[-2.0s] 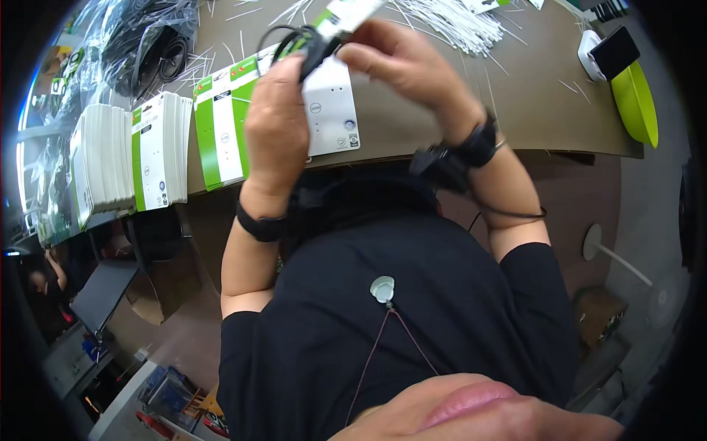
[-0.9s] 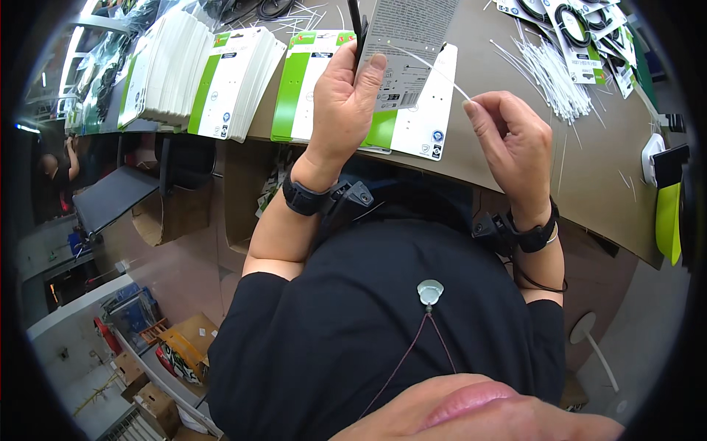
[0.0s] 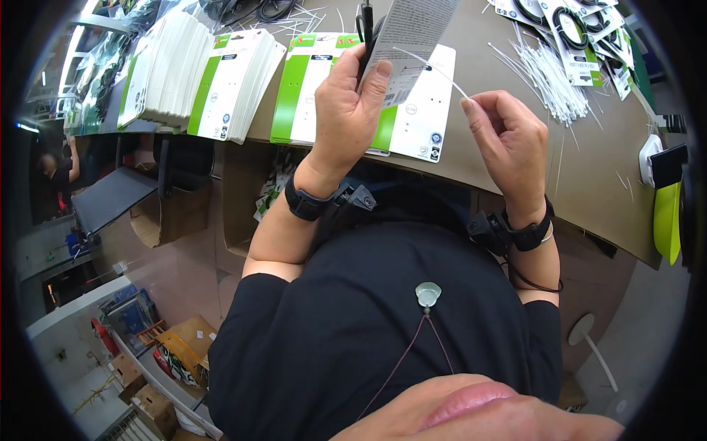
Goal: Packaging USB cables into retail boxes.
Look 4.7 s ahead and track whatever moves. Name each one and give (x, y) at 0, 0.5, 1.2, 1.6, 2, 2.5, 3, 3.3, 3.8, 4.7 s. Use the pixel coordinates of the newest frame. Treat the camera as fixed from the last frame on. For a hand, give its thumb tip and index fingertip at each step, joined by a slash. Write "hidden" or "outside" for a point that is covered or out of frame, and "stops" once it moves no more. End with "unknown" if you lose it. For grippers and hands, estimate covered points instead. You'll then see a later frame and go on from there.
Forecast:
green and white packaging card: (407, 42) (483, 81) (449, 140) (442, 148) (433, 144) (426, 135) (421, 119) (416, 130) (415, 156) (412, 157)
coiled black USB cable: (368, 39) (426, 76) (428, 110) (425, 116) (421, 109) (422, 111) (421, 112) hidden hidden hidden
white zip tie: (434, 68) (448, 81) (469, 105) (444, 115) (443, 131) (441, 151) (446, 151) (456, 113) (439, 126) (434, 127)
left hand: (388, 66)/(385, 56) (429, 103)/(431, 77) (410, 137)/(429, 132) (412, 148)/(424, 141) (411, 144)/(424, 132) (396, 133)/(415, 113) (402, 114)/(410, 101) (436, 80)/(433, 46) (425, 129)/(426, 121) unknown
right hand: (468, 104)/(476, 108) (460, 104)/(457, 103) (473, 101)/(469, 100) (454, 117)/(450, 104) (455, 139)/(448, 124) (458, 180)/(451, 170) (461, 180)/(455, 171) (451, 127)/(449, 117) (454, 118)/(447, 112) (445, 134)/(443, 123)

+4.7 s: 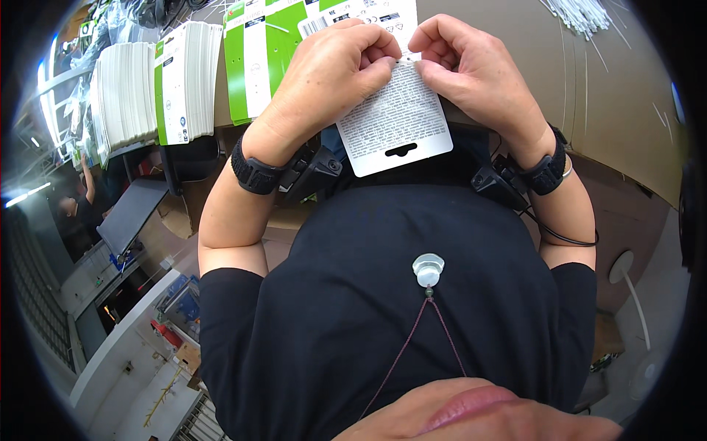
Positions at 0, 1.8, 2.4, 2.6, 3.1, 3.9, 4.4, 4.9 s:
green and white packaging card: (387, 101) outside (395, 76) (393, 77) (390, 77) (391, 77) (385, 83) (384, 86)
coiled black USB cable: hidden outside (390, 73) (390, 74) (389, 74) (387, 75) (382, 81) (379, 87)
white zip tie: (407, 58) (383, 67) (412, 116) (411, 116) (408, 113) (409, 112) (407, 113) (403, 116)
right hand: (423, 64)/(417, 50) (431, 33)/(405, 5) (411, 64)/(403, 36) (413, 61)/(405, 33) (410, 52)/(401, 31) (409, 49)/(403, 34) (410, 53)/(403, 36) (425, 50)/(425, 21)

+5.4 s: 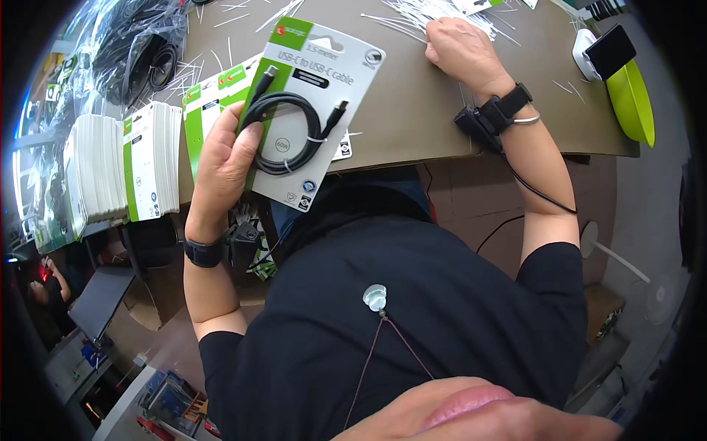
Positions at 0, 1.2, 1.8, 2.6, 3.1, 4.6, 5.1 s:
green and white packaging card: (306, 116) (197, 145) (226, 145) (310, 72) (322, 81) (330, 82) (335, 81)
coiled black USB cable: (282, 132) hidden (206, 132) (302, 91) (314, 99) (327, 97) (332, 97)
white zip tie: (316, 140) (212, 175) (271, 165) hidden hidden hidden hidden
white zip tie: hidden (272, 121) (284, 115) (327, 103) stops
left hand: (258, 125)/(267, 106) (206, 135)/(243, 102) (199, 141)/(260, 104) (292, 105)/(283, 74) (299, 96)/(303, 77) (310, 103)/(309, 78) (317, 111)/(316, 85)
right hand: (434, 43)/(433, 35) (314, 118)/(322, 112) (314, 113)/(319, 109) (357, 96)/(342, 81) (349, 102)/(336, 94) (349, 114)/(347, 84) (350, 112)/(348, 83)

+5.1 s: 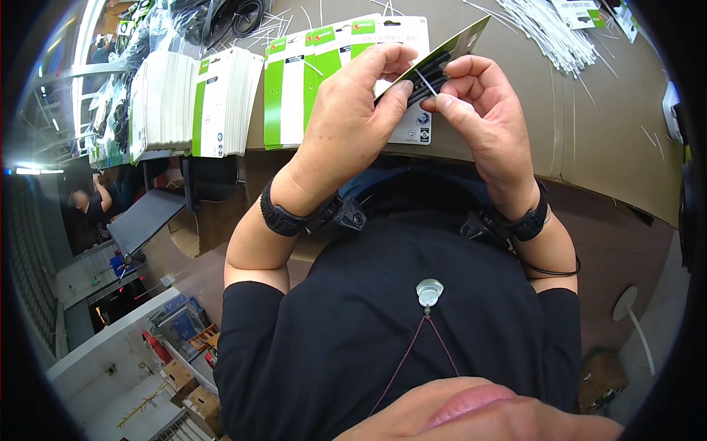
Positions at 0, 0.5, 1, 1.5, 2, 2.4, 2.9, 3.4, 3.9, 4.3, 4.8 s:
green and white packaging card: (431, 61) (433, 63) (442, 70) (419, 70) (397, 70) (391, 88) (393, 87) (391, 88) (397, 89) (396, 84) (387, 68)
coiled black USB cable: (425, 77) (427, 81) (417, 97) (404, 87) (390, 78) (385, 91) (385, 88) (381, 89) (390, 90) (386, 89) (383, 82)
white zip tie: (425, 83) (428, 84) (408, 72) (387, 61) (366, 52) (367, 71) (364, 70) (363, 73) (373, 69) (365, 68) (353, 68)
left hand: (407, 87)/(410, 60) (410, 94)/(413, 67) (423, 106)/(429, 76) (412, 117)/(435, 91) (367, 64)/(362, 40) (377, 89)/(365, 63) (372, 83)/(361, 62) (374, 86)/(361, 65) (381, 79)/(363, 62) (372, 72)/(365, 62) (357, 72)/(350, 51)
right hand: (442, 98)/(444, 67) (442, 98)/(445, 69) (436, 90)/(444, 65) (425, 67)/(429, 55) outside (410, 72)/(400, 54) (398, 84)/(404, 45) (383, 107)/(386, 52) (404, 71)/(397, 51) (384, 104)/(386, 59) (422, 67)/(417, 25)

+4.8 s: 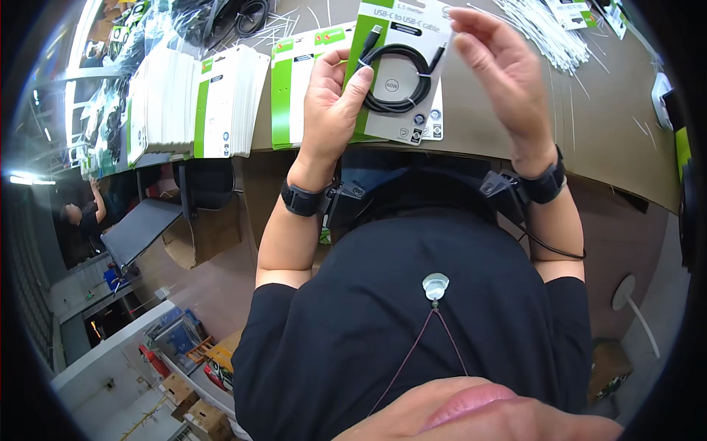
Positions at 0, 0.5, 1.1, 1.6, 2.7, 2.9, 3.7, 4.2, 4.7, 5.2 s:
green and white packaging card: (398, 64) (418, 75) (463, 85) (395, 80) (401, 88) (397, 83) (403, 77) (404, 80) (403, 73) (392, 46)
coiled black USB cable: (394, 78) (409, 90) (446, 103) (392, 84) (401, 89) (397, 86) (409, 78) (408, 79) (406, 77) (393, 61)
white zip tie: (424, 76) (451, 90) (494, 118) (420, 79) (419, 76) (419, 75) hidden hidden hidden (428, 44)
white zip tie: (365, 64) (383, 66) (411, 66) (366, 70) hidden hidden hidden hidden (379, 69) (355, 60)
left hand: (370, 67)/(361, 48) (387, 76)/(378, 49) (402, 92)/(408, 44) (368, 82)/(356, 56) (394, 116)/(390, 103) (394, 116)/(389, 104) (390, 64)/(392, 49) (397, 64)/(396, 53) (383, 85)/(355, 82) (381, 71)/(382, 46)
right hand: (436, 62)/(430, 23) (427, 38)/(406, 19) (482, 97)/(456, 54) (456, 46)/(449, 22) (397, 70)/(391, 64) (394, 59)/(389, 53) (422, 51)/(420, 44) (418, 56)/(416, 52) (430, 83)/(431, 71) (455, 66)/(461, 38)

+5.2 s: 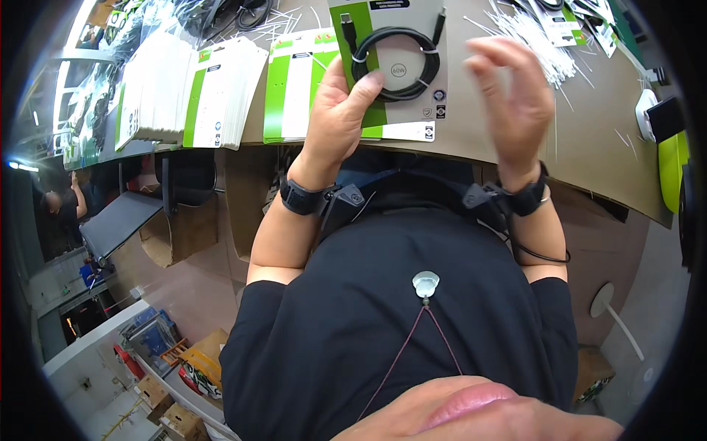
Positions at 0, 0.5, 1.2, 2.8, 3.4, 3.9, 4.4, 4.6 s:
green and white packaging card: (395, 50) (404, 65) (384, 53) (360, 49) (313, 59) (321, 59) (328, 54) (315, 57)
coiled black USB cable: (395, 64) (402, 79) (381, 58) (350, 57) (329, 51) (310, 47) (319, 46) (303, 43)
white zip tie: (430, 52) (423, 50) (413, 47) (376, 38) hidden hidden hidden hidden
white zip tie: (359, 60) (369, 67) (348, 50) (325, 49) hidden hidden hidden hidden
white zip tie: hidden hidden hidden (495, 17) (373, 86) (362, 78) (358, 82) (355, 74)
left hand: (383, 72)/(386, 49) (388, 91)/(388, 57) (366, 76)/(365, 45) (325, 69)/(345, 46) (306, 64)/(327, 62) (310, 66)/(328, 60) (315, 65)/(338, 57) (305, 63)/(324, 55)
right hand: (454, 73)/(463, 48) (441, 43)/(447, 26) (503, 54)/(501, 36) (509, 21)/(500, 19) (415, 86)/(407, 78) (409, 80)/(402, 71) (397, 77)/(392, 68) (401, 76)/(396, 67)

